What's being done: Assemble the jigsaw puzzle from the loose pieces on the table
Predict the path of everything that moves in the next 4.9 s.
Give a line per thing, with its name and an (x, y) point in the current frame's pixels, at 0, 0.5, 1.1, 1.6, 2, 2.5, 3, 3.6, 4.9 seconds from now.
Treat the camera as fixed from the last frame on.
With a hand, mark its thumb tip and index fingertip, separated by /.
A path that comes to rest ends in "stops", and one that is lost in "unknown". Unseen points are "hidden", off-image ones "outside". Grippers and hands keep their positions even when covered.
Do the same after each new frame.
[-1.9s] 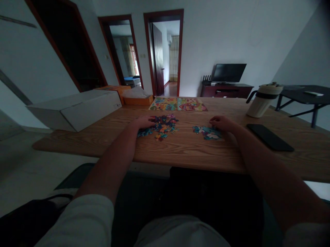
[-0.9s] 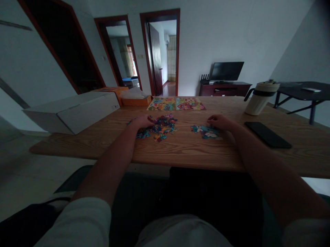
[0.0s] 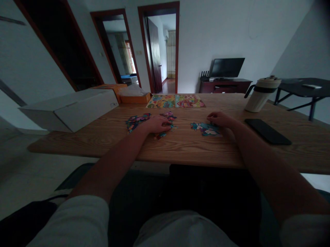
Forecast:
left hand: (170, 128)/(173, 125) (171, 131)/(170, 128) (159, 127)/(158, 125) (150, 129)/(152, 119) unknown
right hand: (207, 120)/(207, 121) (207, 119)/(208, 120) (207, 119)/(207, 120) (208, 119)/(207, 121) (208, 119)/(207, 121) (208, 119)/(208, 121) (205, 121)/(204, 122) (200, 128)/(201, 126) (200, 127)/(201, 125)

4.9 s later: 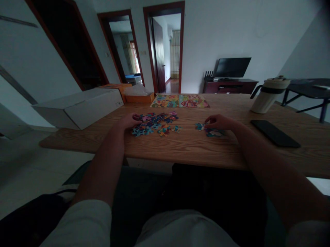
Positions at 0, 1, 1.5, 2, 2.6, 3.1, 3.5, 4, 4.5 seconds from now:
left hand: (142, 122)/(141, 118) (133, 129)/(131, 121) (127, 129)/(126, 124) (140, 132)/(137, 129) (140, 136)/(144, 135) (148, 123)/(150, 117) (142, 117)/(141, 114) (142, 122)/(144, 118) (147, 122)/(146, 118)

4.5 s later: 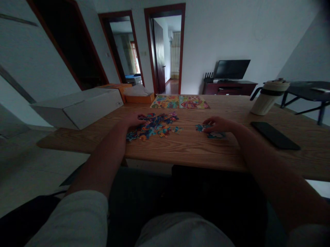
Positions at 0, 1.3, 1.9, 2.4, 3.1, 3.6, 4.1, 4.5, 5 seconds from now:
dark blue puzzle piece: hidden hidden hidden hidden hidden hidden (163, 113) (166, 115) (177, 111)
left hand: (147, 122)/(146, 118) (147, 120)/(147, 116) (158, 125)/(158, 117) (163, 123)/(164, 119) (167, 118)/(164, 117) (163, 121)/(164, 118) (160, 114)/(163, 110) (163, 115)/(167, 111) (172, 111)/(175, 106)
right hand: (203, 131)/(202, 126) (207, 130)/(202, 126) (206, 130)/(202, 126) (206, 130)/(202, 126) (204, 129)/(202, 126) (204, 129)/(202, 126) (204, 128)/(202, 127) (206, 126)/(203, 125) (207, 124)/(201, 121)

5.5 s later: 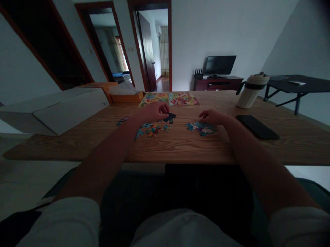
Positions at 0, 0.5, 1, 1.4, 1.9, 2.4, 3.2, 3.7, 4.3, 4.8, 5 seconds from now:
dark multicolored puzzle piece: hidden hidden hidden hidden hidden hidden hidden hidden (154, 107) (154, 107) (143, 101)
left hand: (167, 117)/(169, 112) (130, 121)/(130, 119) (122, 129)/(124, 129) (129, 129)/(130, 127) (141, 137)/(140, 131) unknown

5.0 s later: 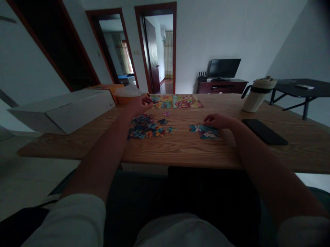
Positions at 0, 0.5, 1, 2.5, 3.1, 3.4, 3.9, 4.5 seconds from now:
dark multicolored puzzle piece: (148, 102) (121, 117) hidden hidden hidden hidden hidden hidden
purple and teal puzzle piece: hidden hidden hidden (165, 116) (191, 131) (192, 133) (190, 133) (194, 134)
left hand: (154, 106)/(152, 103) (127, 120)/(124, 119) unknown

